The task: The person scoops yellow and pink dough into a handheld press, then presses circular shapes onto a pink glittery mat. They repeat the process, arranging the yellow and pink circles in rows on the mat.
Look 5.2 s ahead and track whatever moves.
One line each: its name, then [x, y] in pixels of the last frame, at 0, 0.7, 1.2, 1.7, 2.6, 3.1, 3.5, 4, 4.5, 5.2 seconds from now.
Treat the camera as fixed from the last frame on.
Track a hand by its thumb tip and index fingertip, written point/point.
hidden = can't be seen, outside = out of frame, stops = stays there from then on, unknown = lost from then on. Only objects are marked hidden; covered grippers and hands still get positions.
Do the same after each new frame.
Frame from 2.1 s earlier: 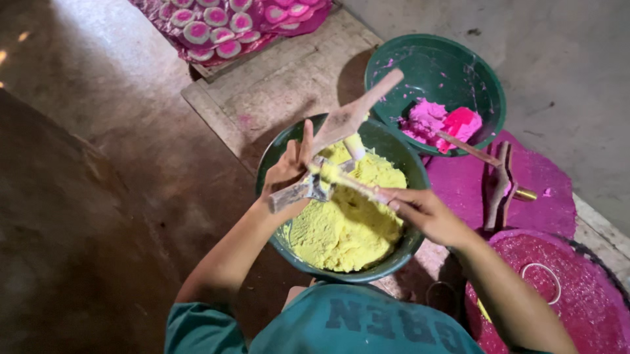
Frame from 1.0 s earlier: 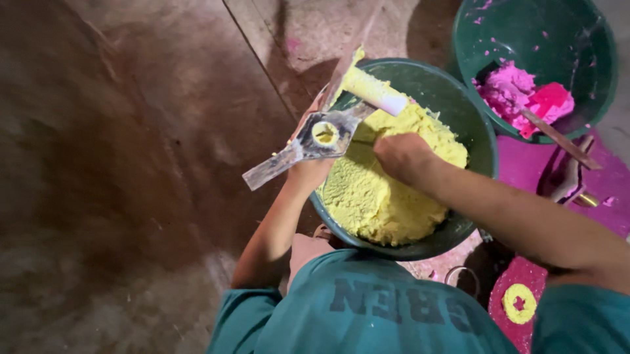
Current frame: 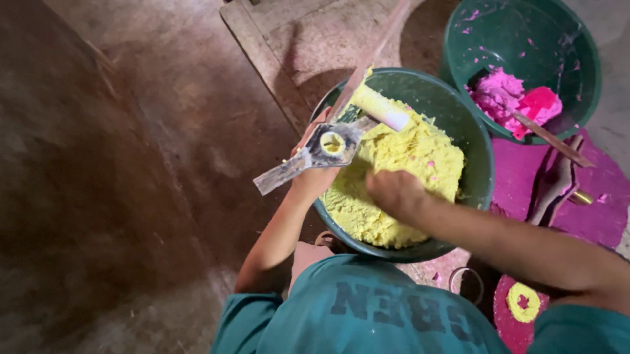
wooden dough press with brass barrel and yellow dough: [335, 136] [332, 131] [374, 160] [368, 167] [373, 173] [371, 162] [360, 167] [351, 118] [350, 113] [341, 124]
wooden spatula with yellow dough: [363, 182] [370, 169] [427, 174] [409, 188] [381, 182] [401, 168] [375, 182] [360, 181] [355, 170] [399, 102]
left hand: [350, 146]/[329, 109] [348, 143]/[331, 110] [387, 186]/[390, 141] [379, 191]/[385, 167] [384, 193]/[394, 149] [371, 174]/[378, 130] [352, 179]/[371, 143] [357, 136]/[351, 108] [362, 134]/[332, 83] [349, 172]/[355, 150]
right hand: [378, 183]/[373, 171] [404, 185]/[392, 178] [497, 204]/[477, 191] [495, 245]/[483, 225] [435, 213]/[434, 204] [501, 222]/[487, 207] [438, 218]/[432, 207] [402, 222]/[392, 190] [406, 212]/[392, 182] [477, 145]/[475, 112]

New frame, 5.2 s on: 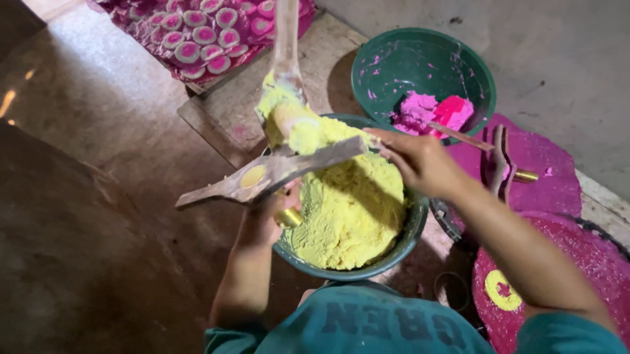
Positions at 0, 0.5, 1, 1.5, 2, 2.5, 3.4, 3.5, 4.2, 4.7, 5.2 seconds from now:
wooden dough press with brass barrel and yellow dough: [271, 162] [299, 153] [364, 198] [463, 316] [563, 348] outside outside outside [622, 325] [589, 309] [585, 293]
wooden spatula with yellow dough: [340, 138] [329, 146] [331, 176] stops
round tray with pink glittery mat: [556, 283] [556, 283] [556, 283] [556, 283] [556, 283] [522, 275] [588, 300] stops
thin white ring: [552, 267] [552, 267] [552, 267] [552, 267] [552, 267] [552, 267] [557, 305] [562, 306] [567, 301] [571, 296] [571, 296]
left hand: [287, 197]/[289, 180] [312, 183]/[311, 171] [354, 239]/[372, 222] [427, 322]/[434, 307] outside/[559, 333] [466, 234]/[468, 222] [530, 319]/[539, 316] [536, 321]/[547, 314] [567, 234]/[581, 236] [538, 227]/[546, 232] [547, 208]/[556, 220]
right hand: [381, 153]/[369, 130] [354, 175]/[352, 159] [425, 183]/[401, 138] outside outside outside outside outside outside outside [622, 332]/outside

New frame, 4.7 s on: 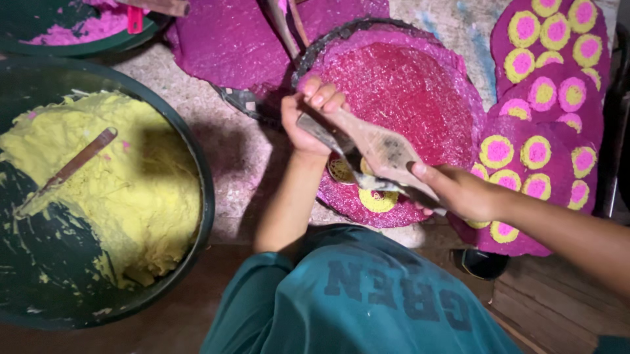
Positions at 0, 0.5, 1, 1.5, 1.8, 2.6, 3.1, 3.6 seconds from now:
wooden dough press with brass barrel and yellow dough: [376, 157] [365, 145] [454, 147] [497, 149] [475, 150] [351, 102] [344, 81] [390, 77]
thin white ring: [344, 167] [344, 167] [344, 167] [354, 139] [337, 118] [334, 112] stops
left hand: [297, 95]/[306, 97] [289, 68]/[303, 79] [360, 134]/[366, 99] [352, 165]/[348, 96] [344, 144]/[332, 75] [249, 33]/[279, 53] [253, 10]/[277, 36] [305, 34]/[329, 24]
right hand: [418, 167]/[413, 201] [405, 163]/[401, 185] [502, 169]/[475, 193] [555, 192]/[469, 178] [525, 188]/[455, 176] [385, 110]/[390, 139] [379, 96]/[380, 99] [431, 92]/[433, 103]

